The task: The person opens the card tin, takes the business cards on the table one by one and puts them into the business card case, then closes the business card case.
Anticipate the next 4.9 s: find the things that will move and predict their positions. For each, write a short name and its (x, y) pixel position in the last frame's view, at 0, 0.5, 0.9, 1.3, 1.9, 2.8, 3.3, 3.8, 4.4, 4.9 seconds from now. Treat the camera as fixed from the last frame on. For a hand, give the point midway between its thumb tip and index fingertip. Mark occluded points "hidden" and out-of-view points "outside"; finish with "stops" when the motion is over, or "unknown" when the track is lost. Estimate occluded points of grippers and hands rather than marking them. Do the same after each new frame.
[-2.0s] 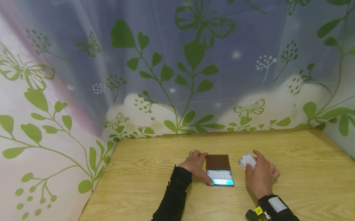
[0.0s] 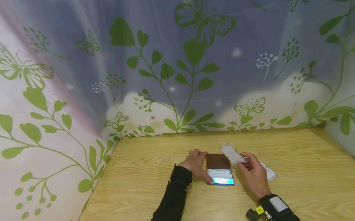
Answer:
white business card with blue-green floral border: (232, 155) (227, 157) (223, 162) (221, 166) (220, 170) (219, 173) stops
right hand: (236, 155) (231, 157) (227, 160) (226, 162) (224, 165) stops

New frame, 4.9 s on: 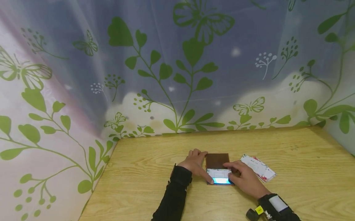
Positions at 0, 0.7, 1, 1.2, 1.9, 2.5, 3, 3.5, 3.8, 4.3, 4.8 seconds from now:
white business card with green leafy border: (256, 166) (256, 166) (256, 166) (256, 166) (247, 163) (245, 158) (246, 156) (245, 154) (240, 158) (238, 159) (233, 156)
right hand: (223, 166) (224, 166) (227, 164) (232, 161) (241, 159) (242, 155) (245, 153) (240, 152) (240, 153) (239, 153) (235, 155)

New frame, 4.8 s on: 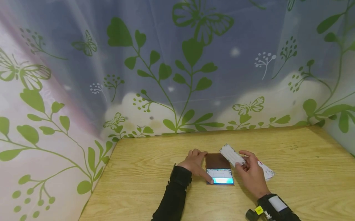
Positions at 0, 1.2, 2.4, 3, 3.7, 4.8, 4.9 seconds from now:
white business card with green leafy border: (233, 156) (219, 168) (219, 172) stops
white business card with dark speckled border: hidden (252, 165) (252, 165) (252, 165) (252, 165) (245, 163) (245, 162)
right hand: (235, 155) (224, 163) (223, 166) (223, 167) (223, 168) (238, 159) (239, 160)

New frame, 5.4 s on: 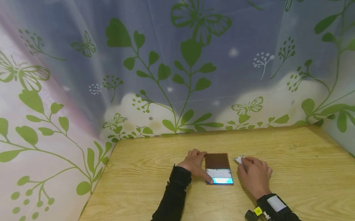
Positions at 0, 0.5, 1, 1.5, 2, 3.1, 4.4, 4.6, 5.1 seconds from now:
white business card with dark speckled border: (241, 160) (238, 157) (236, 160) (234, 159) (226, 160) (219, 169) (218, 174) stops
right hand: (238, 159) (237, 154) (239, 155) (233, 156) (229, 158) (224, 164) (222, 168) stops

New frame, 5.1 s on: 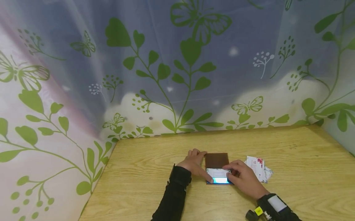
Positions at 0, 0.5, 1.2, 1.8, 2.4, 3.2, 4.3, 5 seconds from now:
white business card with red flowers: (256, 167) (256, 167) (248, 164) (242, 160) (240, 157) (230, 156) (219, 170) (218, 173)
right hand: (222, 167) (223, 167) (241, 159) (239, 157) (241, 152) (232, 155) (225, 163) (223, 165)

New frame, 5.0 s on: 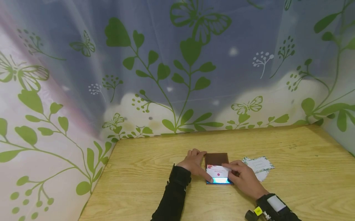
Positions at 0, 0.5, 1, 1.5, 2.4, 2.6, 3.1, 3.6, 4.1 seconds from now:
white business card with pale leaf pattern: (260, 165) (260, 165) (260, 165) (260, 165) (249, 161) (248, 160) (245, 156) (246, 155) (244, 160)
right hand: (223, 165) (222, 166) (223, 167) (226, 164) (237, 159) (235, 159) (241, 151) (244, 151) (235, 154)

